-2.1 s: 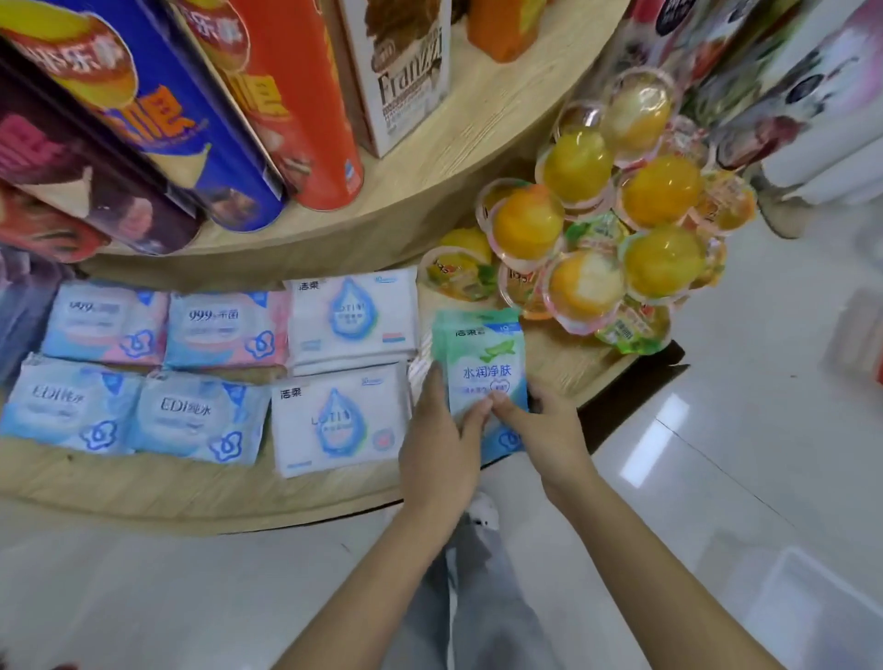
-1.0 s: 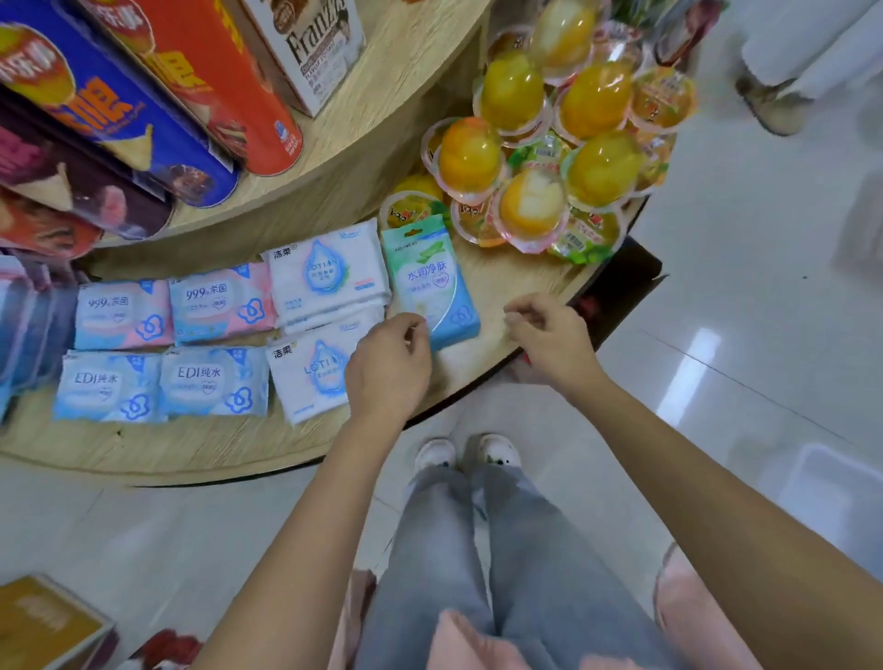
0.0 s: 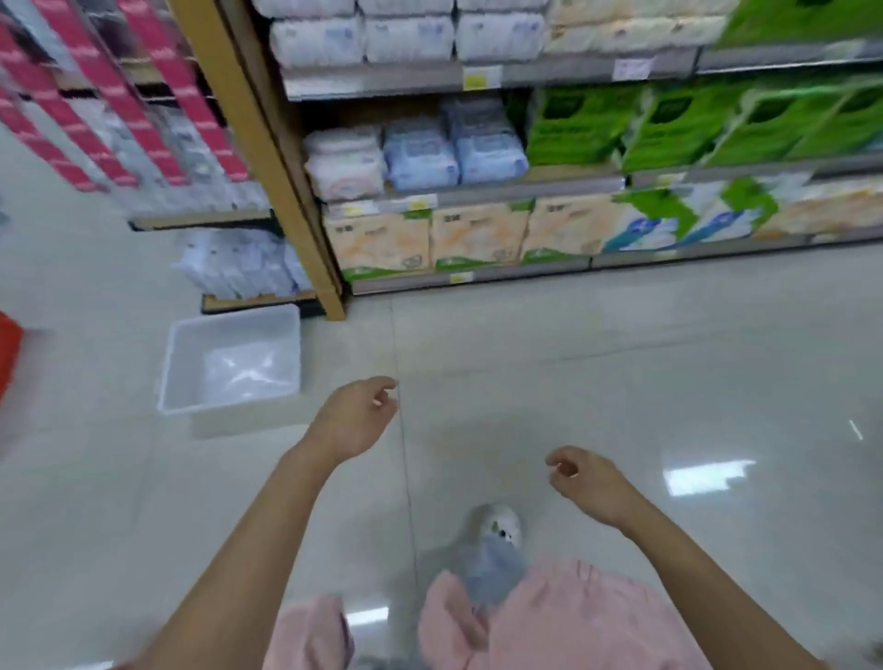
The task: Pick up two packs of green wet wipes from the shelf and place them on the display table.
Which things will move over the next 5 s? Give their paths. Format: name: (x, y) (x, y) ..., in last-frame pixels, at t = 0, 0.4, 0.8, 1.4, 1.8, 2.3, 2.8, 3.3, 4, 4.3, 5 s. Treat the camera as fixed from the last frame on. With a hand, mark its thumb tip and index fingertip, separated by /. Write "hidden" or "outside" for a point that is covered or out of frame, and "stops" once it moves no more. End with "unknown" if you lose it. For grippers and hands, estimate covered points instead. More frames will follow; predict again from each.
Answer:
green wet wipes pack: hidden hidden outside outside outside outside outside outside outside outside (349, 569)
left hand: (406, 388)/(410, 373) (518, 316)/(521, 308) (525, 117)/(531, 109) outside outside outside outside outside outside outside outside
right hand: (557, 468)/(552, 459) (630, 277)/(620, 269) (611, 105)/(601, 101) outside outside outside outside outside outside outside (307, 622)/outside

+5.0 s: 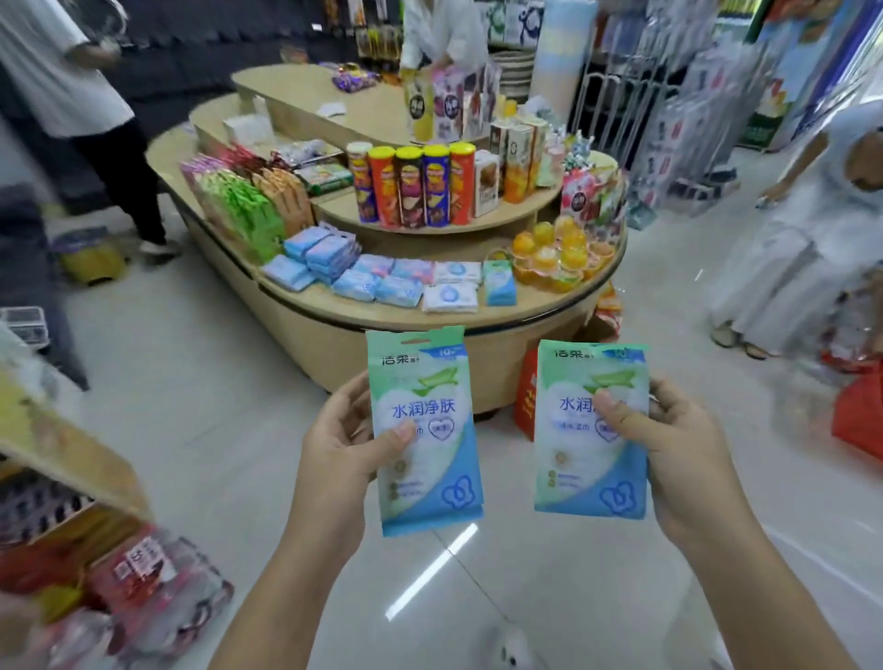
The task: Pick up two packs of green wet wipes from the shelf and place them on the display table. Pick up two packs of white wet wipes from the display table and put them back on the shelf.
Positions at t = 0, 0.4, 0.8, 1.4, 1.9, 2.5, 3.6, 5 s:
green wet wipes pack: (590, 430) (537, 279) (517, 242) (508, 258) (507, 271) (485, 262) (485, 262) hidden
green wet wipes pack: (425, 431) (440, 294) (443, 255) (476, 264) (490, 278) (504, 278) stops
white Lotion wipes packs: (450, 297) (450, 297) (450, 297) (450, 297) (450, 297) (450, 297) (449, 294) (469, 259)
left hand: (414, 425)/(392, 369) (436, 281)/(421, 253) (439, 241)/(430, 222) (472, 252)/(467, 240) (489, 263)/(480, 261) (498, 263)/(488, 264) (439, 294)/(432, 298) (449, 277)/(452, 262)
right hand: (595, 394)/(597, 370) (537, 251)/(541, 245) (517, 223)/(523, 222) (509, 250)/(507, 249) (507, 260)/(507, 265) (505, 260)/(510, 262) (454, 297)/(467, 303) (478, 263)/(482, 258)

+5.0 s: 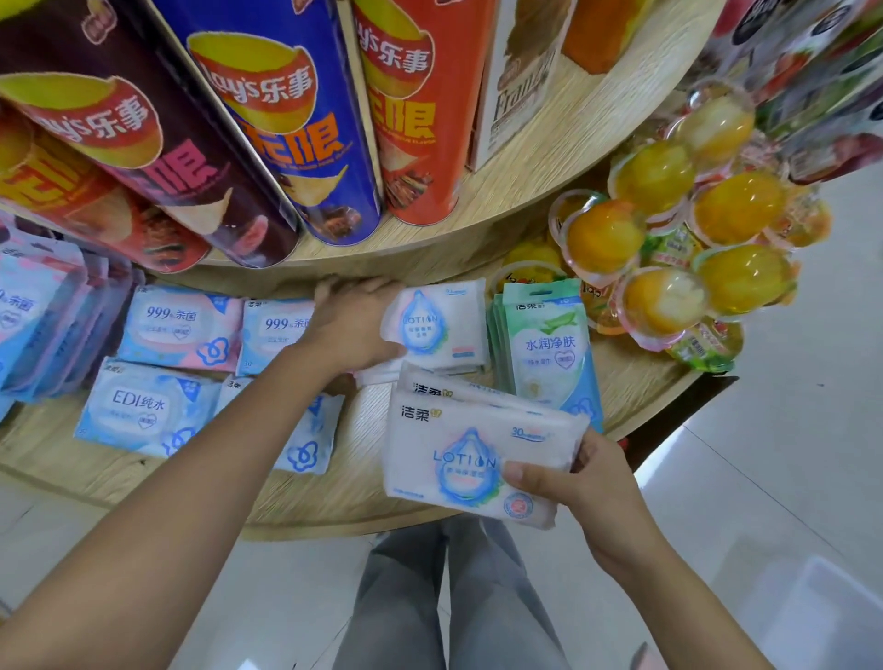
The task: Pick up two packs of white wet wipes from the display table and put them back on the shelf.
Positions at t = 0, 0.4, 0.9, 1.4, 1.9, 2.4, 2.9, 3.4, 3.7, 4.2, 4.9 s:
white Lotion wipes packs: (477, 453) (490, 440) (477, 460) (477, 456) (476, 451) (518, 463) (746, 562) outside hidden hidden hidden
white Lotion wipes packs: (425, 326) (428, 338) (430, 350) (435, 335) (439, 338) (395, 363) (367, 429) outside hidden hidden hidden
left hand: (403, 349)/(405, 279) (400, 361)/(408, 291) (403, 356)/(406, 313) (413, 339)/(412, 289) (418, 338)/(399, 315) (360, 370)/(342, 332) (305, 400)/(307, 344) outside unknown
right hand: (509, 477)/(514, 420) (519, 463)/(521, 404) (512, 479)/(511, 422) (507, 475)/(506, 420) (509, 472)/(506, 422) (553, 476)/(551, 417) (821, 642)/(810, 532) outside unknown

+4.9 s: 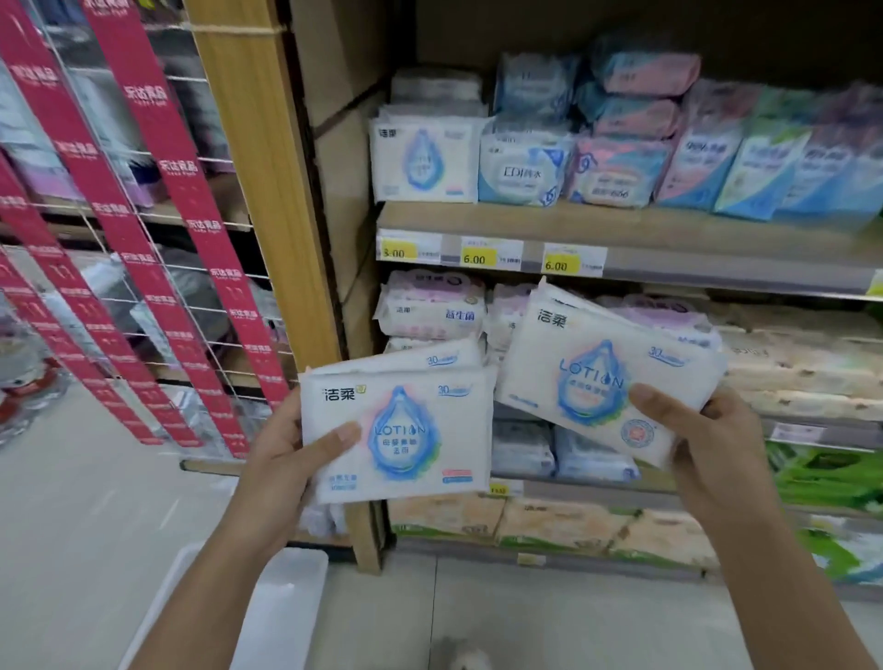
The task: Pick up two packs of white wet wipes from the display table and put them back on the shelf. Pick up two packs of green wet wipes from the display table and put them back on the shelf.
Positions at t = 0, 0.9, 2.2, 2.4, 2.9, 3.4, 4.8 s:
white Lotion wipes packs: (606, 377) (450, 155) (434, 119) (434, 119) (434, 119) (434, 119) hidden
white Lotion wipes packs: (399, 428) (442, 256) (452, 229) (467, 194) (450, 171) (438, 186) hidden
left hand: (365, 445)/(356, 386) (419, 255)/(407, 232) (428, 219)/(407, 203) (437, 186)/(409, 174) (421, 161)/(408, 135) (400, 208)/(375, 172) outside
right hand: (640, 401)/(635, 366) (462, 168)/(472, 148) (497, 211)/(495, 190) (499, 206)/(513, 166) (475, 182)/(494, 157) (470, 198)/(483, 179) (406, 571)/(400, 577)

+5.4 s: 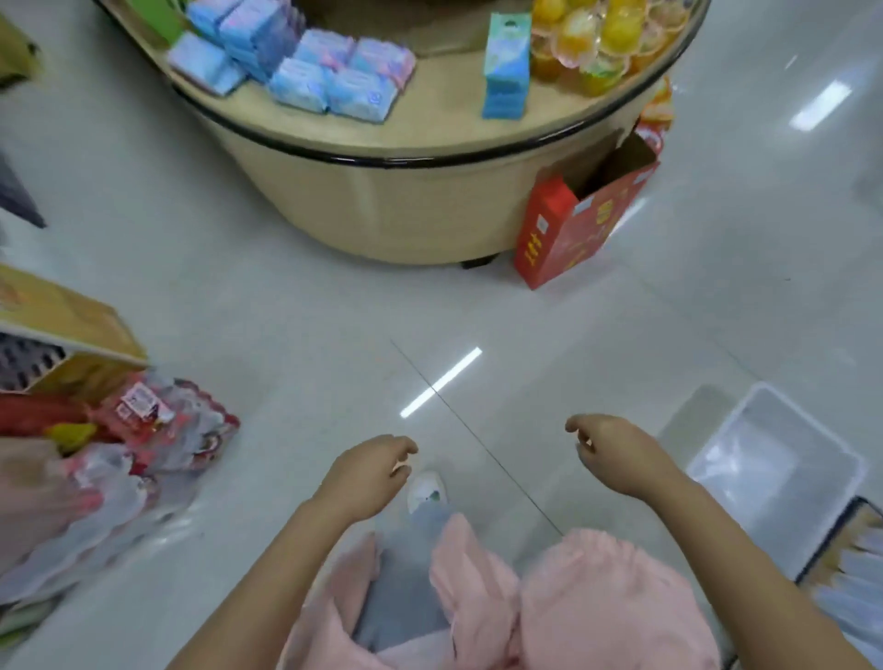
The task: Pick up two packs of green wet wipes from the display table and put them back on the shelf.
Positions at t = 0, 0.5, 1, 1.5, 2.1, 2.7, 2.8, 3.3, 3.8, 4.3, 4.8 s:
green wet wipes pack: hidden hidden hidden hidden (495, 55) (496, 69) (490, 72) (481, 75) (477, 52) outside (605, 94)
green wet wipes pack: (508, 53) (508, 53) (508, 53) (509, 49) (526, 64) (536, 65) (530, 67) (526, 62) (535, 54) (554, 14) (578, 203)
left hand: (409, 460)/(418, 445) (393, 206)/(400, 199) (412, 122)/(419, 121) (477, 56)/(480, 54) (496, 48)/(496, 59) (496, 73)/(485, 77) (488, 76)/(478, 78) (474, 80)/(467, 77) (470, 58)/(463, 53) outside (581, 92)/(602, 87)
right hand: (581, 434)/(567, 417) (542, 291)/(535, 290) (509, 57)/(511, 58) (497, 44)/(516, 43) (514, 55)/(527, 66) (524, 58)/(532, 65) (520, 58)/(530, 68) (521, 55)/(529, 59) (530, 45)/(538, 51) (545, 13)/(564, 10) (561, 188)/(589, 200)

